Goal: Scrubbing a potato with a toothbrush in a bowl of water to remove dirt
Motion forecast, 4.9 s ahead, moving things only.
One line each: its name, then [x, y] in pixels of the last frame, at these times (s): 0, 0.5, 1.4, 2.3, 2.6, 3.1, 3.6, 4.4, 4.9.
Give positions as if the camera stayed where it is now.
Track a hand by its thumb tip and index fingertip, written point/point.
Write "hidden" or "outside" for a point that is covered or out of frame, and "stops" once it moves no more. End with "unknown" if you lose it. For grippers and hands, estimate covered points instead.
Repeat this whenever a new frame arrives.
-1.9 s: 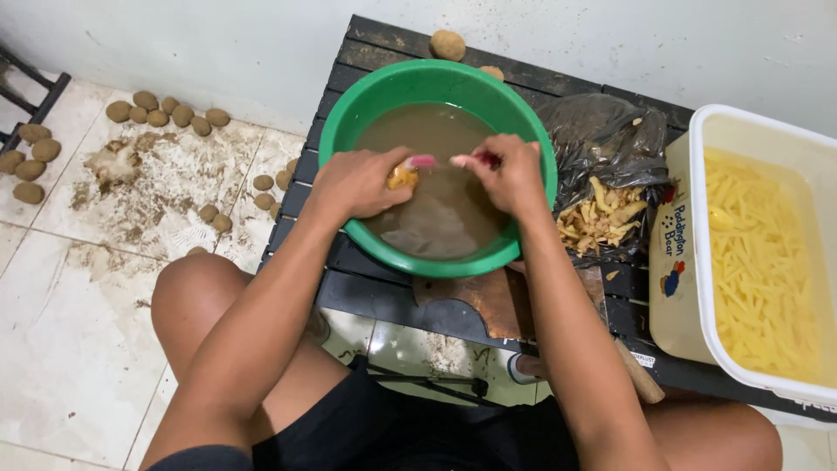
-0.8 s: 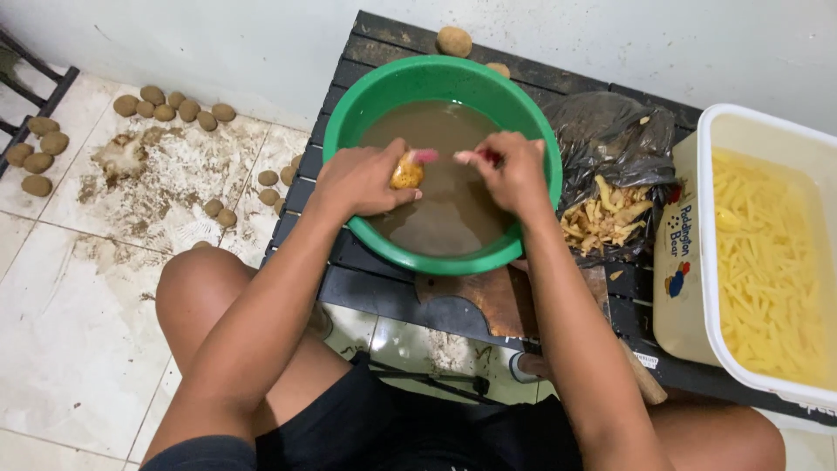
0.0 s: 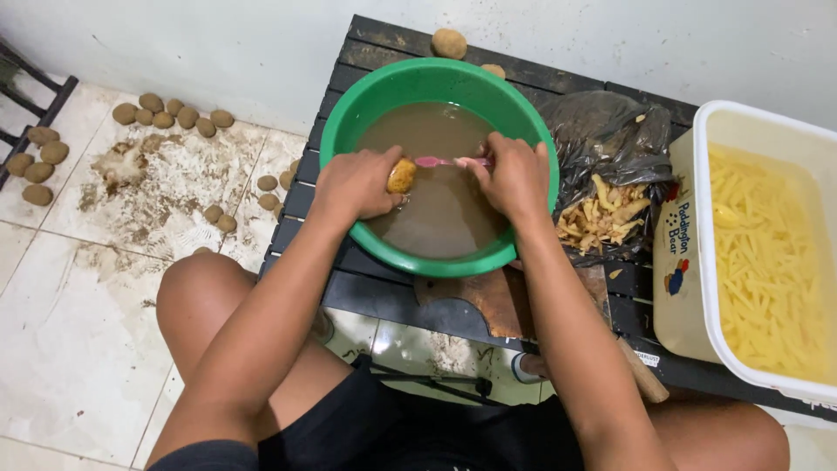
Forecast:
right hand: [464, 162]/[485, 156] [459, 166]/[477, 162] [458, 166]/[465, 165] [453, 172]/[462, 168] [453, 171]/[460, 169] [450, 174]/[460, 173] [458, 165]/[465, 165] stops

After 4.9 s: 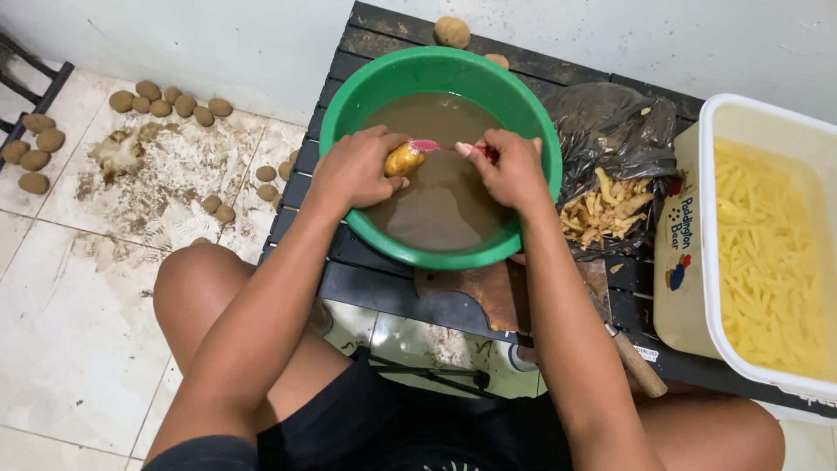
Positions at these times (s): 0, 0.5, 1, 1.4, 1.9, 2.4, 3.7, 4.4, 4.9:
pink toothbrush: [462, 148] [456, 159] [462, 148] [468, 153] [463, 162] [455, 164] [468, 144] [468, 148] [466, 151]
left hand: [402, 184]/[410, 148] [402, 186]/[410, 148] [401, 185]/[409, 148] [403, 185]/[400, 153] [399, 189]/[390, 162] [401, 186]/[392, 163] [406, 180]/[407, 144] [407, 185]/[406, 150] [406, 184]/[406, 151]
right hand: [462, 159]/[472, 161] [459, 158]/[471, 163] [461, 158]/[472, 160] [472, 156]/[488, 149] [468, 162]/[484, 158] [450, 166]/[469, 164] [465, 154]/[485, 157] stops

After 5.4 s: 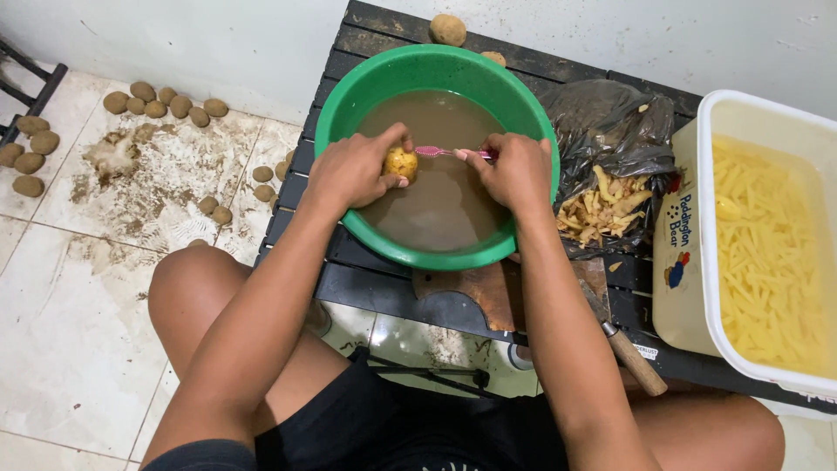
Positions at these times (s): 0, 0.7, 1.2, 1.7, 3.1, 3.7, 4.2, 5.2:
right hand: [461, 154]/[482, 156] [460, 153]/[477, 154] [458, 156]/[474, 156] [453, 165]/[466, 161] [464, 152]/[484, 155] [462, 155]/[482, 157] [466, 161]/[481, 165] [456, 158]/[469, 158]

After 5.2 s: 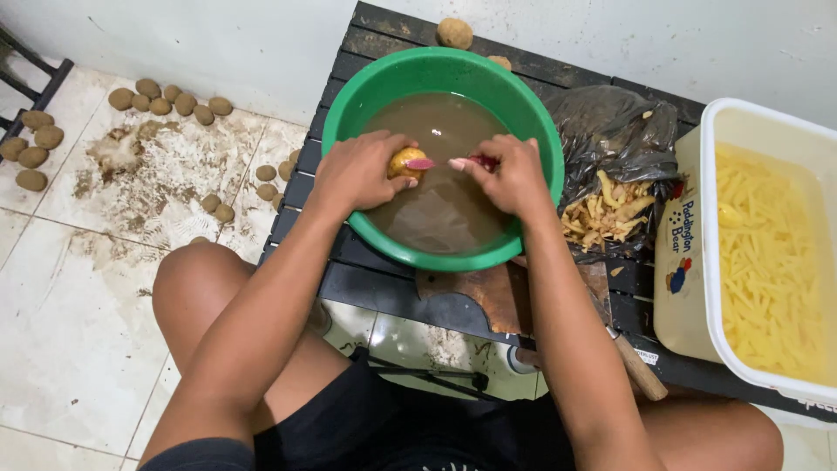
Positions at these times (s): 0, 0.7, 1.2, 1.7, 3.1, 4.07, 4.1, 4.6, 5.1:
pink toothbrush: [458, 164] [466, 149] [459, 160] [462, 155] [457, 164] [455, 166] [451, 173] [460, 157] [466, 149]
left hand: [411, 179]/[413, 148] [410, 179]/[414, 145] [411, 178]/[409, 140] [413, 186]/[399, 148] [411, 182]/[426, 144] [412, 202]/[410, 153] stops

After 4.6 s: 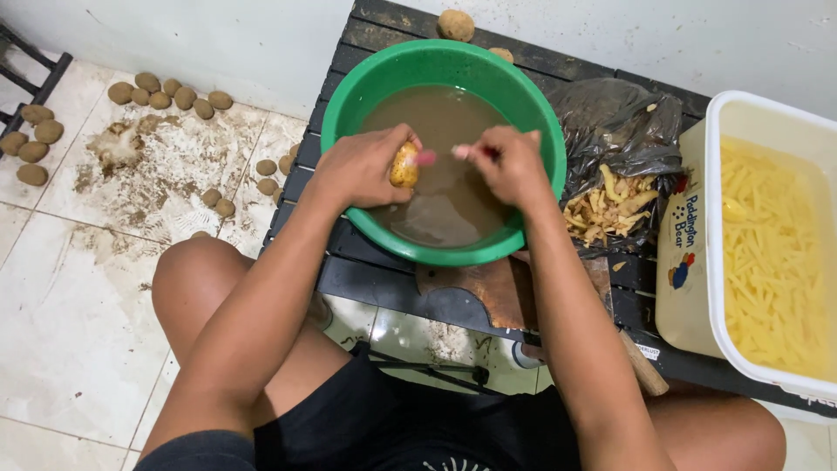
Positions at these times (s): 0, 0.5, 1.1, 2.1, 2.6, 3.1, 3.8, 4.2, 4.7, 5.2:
pink toothbrush: [460, 152] [466, 143] [459, 156] [462, 150] [454, 164] [457, 157] [469, 139] [461, 153] [470, 139] [475, 139]
left hand: [409, 199]/[409, 148] [408, 199]/[409, 149] [407, 197]/[407, 149] [407, 197]/[412, 145] [406, 197]/[415, 143] [404, 196]/[419, 140] [404, 198]/[417, 134] [400, 194]/[418, 139] [396, 185]/[415, 139] [409, 186]/[407, 148]
right hand: [457, 153]/[475, 157] [462, 152]/[477, 158] [460, 154]/[476, 157] [456, 157]/[474, 161] [462, 156]/[471, 160] [455, 155]/[473, 160] [465, 147]/[480, 154] [465, 148]/[478, 153] [467, 144]/[484, 152] [470, 144]/[494, 153]

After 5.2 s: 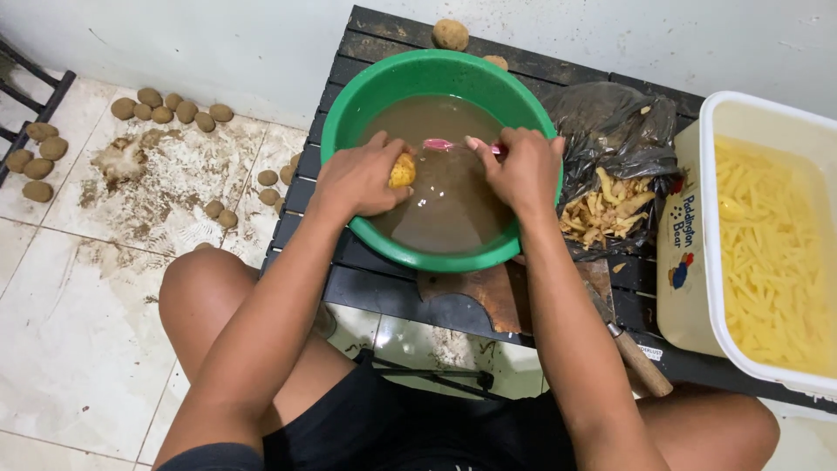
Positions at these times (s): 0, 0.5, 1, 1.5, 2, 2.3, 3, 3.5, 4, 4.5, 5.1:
pink toothbrush: [472, 147] [456, 165] [450, 175] [459, 157] [465, 146] [469, 145] [456, 164] [459, 165] [466, 151] stops
right hand: [468, 152]/[492, 160] [456, 167]/[475, 167] [452, 164]/[473, 169] [456, 160]/[477, 165] [465, 159]/[477, 161] [471, 148]/[498, 156] [457, 161]/[481, 162] [460, 159]/[479, 163] [462, 157]/[481, 161] [462, 156]/[479, 161] [467, 156]/[492, 162]

